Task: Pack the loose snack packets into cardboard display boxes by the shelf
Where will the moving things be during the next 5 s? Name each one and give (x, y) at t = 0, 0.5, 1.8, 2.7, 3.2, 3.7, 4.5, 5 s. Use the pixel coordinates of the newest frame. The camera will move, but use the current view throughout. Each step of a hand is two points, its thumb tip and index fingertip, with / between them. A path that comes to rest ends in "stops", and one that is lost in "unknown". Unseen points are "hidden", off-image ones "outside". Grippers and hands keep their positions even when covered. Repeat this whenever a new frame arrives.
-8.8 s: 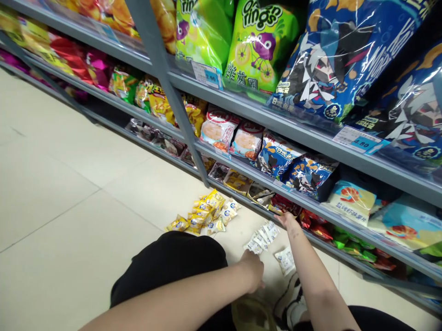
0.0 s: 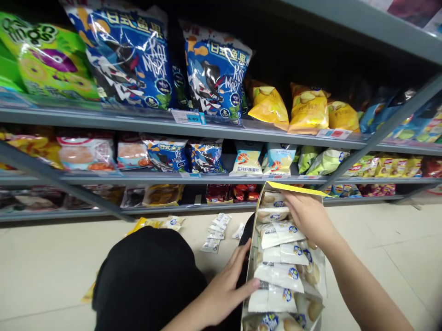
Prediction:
left hand: (256, 280)/(250, 241) (259, 226)/(264, 203) (270, 220)/(274, 219) (270, 230)/(276, 228) (277, 238)/(281, 230) (269, 325)/(279, 280) (265, 259)/(271, 254) (264, 297)/(273, 281)
right hand: (289, 202)/(279, 191) (290, 202)/(280, 196) (287, 218)/(279, 213) (278, 262)/(271, 255) (290, 254)/(279, 242) (284, 248)/(272, 243) (283, 282)/(268, 275) (286, 278)/(270, 254)

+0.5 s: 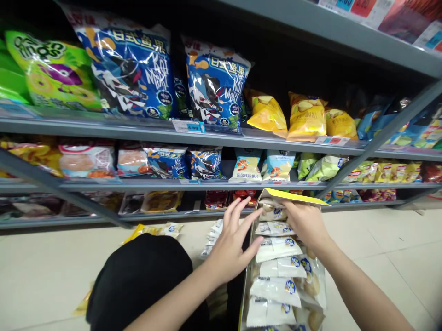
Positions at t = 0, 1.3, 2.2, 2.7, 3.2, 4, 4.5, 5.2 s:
left hand: (258, 236)/(262, 211) (269, 229)/(273, 228) (269, 240)/(274, 237) (275, 249)/(279, 241) outside/(278, 292) (263, 271)/(269, 265) (263, 312)/(272, 293) (280, 313)/(275, 309)
right hand: (289, 210)/(279, 203) (286, 226)/(278, 221) (277, 274)/(270, 266) (289, 264)/(278, 252) (283, 258)/(271, 253) (282, 296)/(267, 287) (285, 290)/(268, 265) (279, 312)/(266, 277)

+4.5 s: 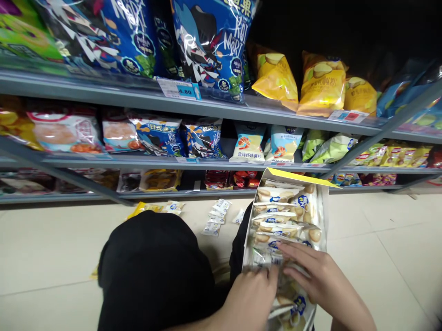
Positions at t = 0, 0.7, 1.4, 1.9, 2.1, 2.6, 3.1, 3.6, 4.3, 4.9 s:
white snack packet with yellow end: hidden (269, 286) (267, 275) (274, 274) (278, 263) (286, 280) (320, 242) (297, 274) (283, 263) hidden
left hand: (267, 284)/(275, 268) (284, 286)/(280, 283) (280, 304)/(274, 314) (285, 318)/(272, 330) (278, 296)/(280, 302) unknown
right hand: (290, 267)/(275, 245) (284, 286)/(272, 255) (278, 282)/(269, 241) (280, 253)/(275, 238) (291, 248)/(288, 231) (304, 265)/(297, 229) (341, 237)/(346, 213) (337, 279)/(330, 271) (280, 273)/(269, 272) (280, 271)/(268, 262)

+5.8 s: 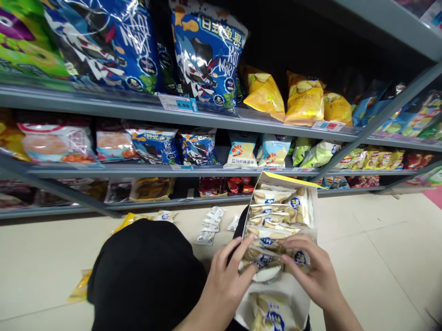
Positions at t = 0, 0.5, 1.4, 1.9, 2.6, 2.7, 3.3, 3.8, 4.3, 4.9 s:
white snack packet with blue logo: (272, 313) (272, 313) (272, 313) (272, 313) (272, 313) (272, 313) (272, 313) (272, 319) (285, 313) outside
left hand: (249, 268)/(254, 272) (249, 272)/(260, 270) (248, 275)/(260, 272) (249, 269)/(260, 249) (264, 266)/(269, 246) (262, 263)/(269, 242) (249, 260)/(268, 241) (255, 258)/(270, 239) (256, 258)/(271, 240) (257, 258)/(264, 249)
right hand: (286, 257)/(284, 247) (321, 264)/(309, 232) (282, 262)/(276, 236) (279, 259)/(262, 251) (278, 208)/(276, 211) (282, 208)/(278, 212) (298, 207)/(284, 197) outside/(263, 321) (308, 326)/(281, 302) outside/(282, 316)

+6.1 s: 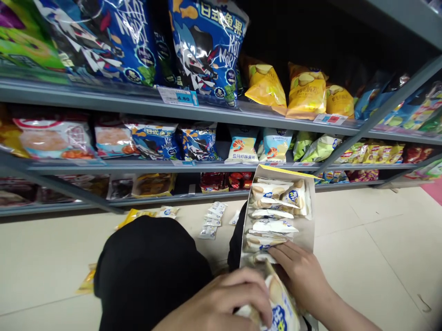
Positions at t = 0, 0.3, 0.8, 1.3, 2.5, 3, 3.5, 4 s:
yellow display box of white snack packets: (280, 246) (280, 246) (280, 246) (280, 246) (280, 246) (280, 246) (279, 243) (283, 236)
white snack packet with blue logo: (275, 306) (257, 292) (271, 277) (264, 259) hidden hidden hidden hidden
white snack packet with blue logo: (305, 273) (305, 273) (305, 273) (305, 273) (305, 273) (305, 273) (305, 273) (306, 283)
left hand: (256, 326)/outside (229, 296)/(252, 316) (277, 313)/(297, 302) (253, 290)/(275, 273) (261, 258)/(267, 256) (265, 263)/(269, 259) (249, 277)/(261, 245) (256, 262)/(262, 233)
right hand: (278, 261)/(269, 257) (286, 257)/(276, 257) (288, 261)/(270, 251) (280, 254)/(267, 247) (282, 254)/(277, 249) (276, 279)/(271, 246) (274, 275)/(278, 245) (310, 285)/(330, 308)

